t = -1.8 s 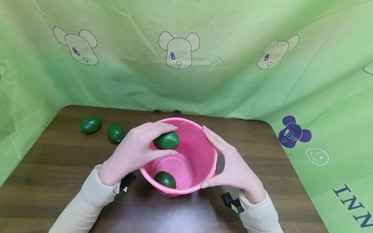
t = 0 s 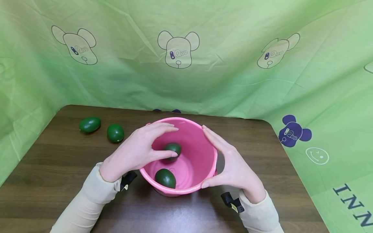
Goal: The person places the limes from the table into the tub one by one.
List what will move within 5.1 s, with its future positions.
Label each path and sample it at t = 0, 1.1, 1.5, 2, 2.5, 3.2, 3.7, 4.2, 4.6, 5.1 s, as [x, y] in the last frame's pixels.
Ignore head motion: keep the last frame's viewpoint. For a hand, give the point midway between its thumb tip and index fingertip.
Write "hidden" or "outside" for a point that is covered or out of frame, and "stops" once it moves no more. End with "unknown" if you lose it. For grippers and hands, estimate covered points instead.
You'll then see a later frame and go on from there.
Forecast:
left hand: [187, 142] [186, 141] [186, 140] [183, 136] [177, 131] [165, 123] [158, 119] [152, 117] [149, 115] [144, 117]

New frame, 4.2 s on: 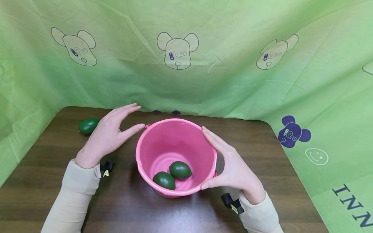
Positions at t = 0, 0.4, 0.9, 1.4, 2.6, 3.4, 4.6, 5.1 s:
green lime: [115, 134] [115, 134] [115, 134] [115, 134] [115, 133] [119, 129] [128, 113] [130, 116]
left hand: [152, 117] [149, 116] [143, 118] [139, 122] [133, 131] [135, 128] [142, 111] [143, 115]

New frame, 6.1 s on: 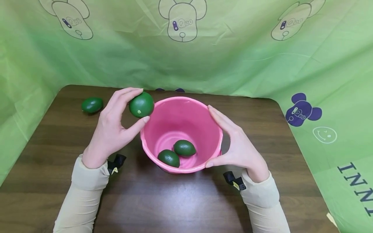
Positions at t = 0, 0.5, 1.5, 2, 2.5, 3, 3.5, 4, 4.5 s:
green lime: [142, 105] [146, 110] [152, 122] [166, 142] stops
left hand: [155, 105] [158, 111] [166, 122] [167, 123] [167, 122] [165, 120] [162, 118] [152, 110] [138, 101]

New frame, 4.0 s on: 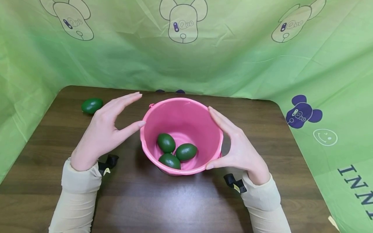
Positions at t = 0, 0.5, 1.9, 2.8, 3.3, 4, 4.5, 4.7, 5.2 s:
left hand: [152, 111] [138, 101] [113, 90] [110, 89] [105, 91] [102, 88] [104, 91] [104, 92] [105, 96]

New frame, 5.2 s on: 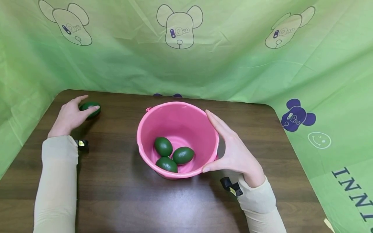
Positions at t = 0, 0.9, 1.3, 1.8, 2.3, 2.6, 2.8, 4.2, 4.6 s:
green lime: [90, 109] [91, 109] [91, 109] [90, 109] [91, 108] [91, 107] [92, 106] [104, 95] [109, 93]
left hand: [103, 99] [104, 105] [103, 106] [102, 106] [102, 106] [103, 104] [103, 103] [115, 93] [120, 91]

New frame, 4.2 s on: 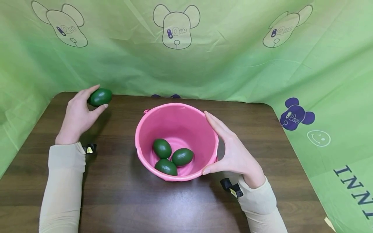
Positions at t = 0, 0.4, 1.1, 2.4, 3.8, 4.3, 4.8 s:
green lime: [101, 97] [105, 95] [113, 94] [137, 102] [152, 109] [157, 113] [162, 115]
left hand: [112, 95] [117, 92] [127, 92] [151, 102] [164, 111] [169, 114] [175, 117]

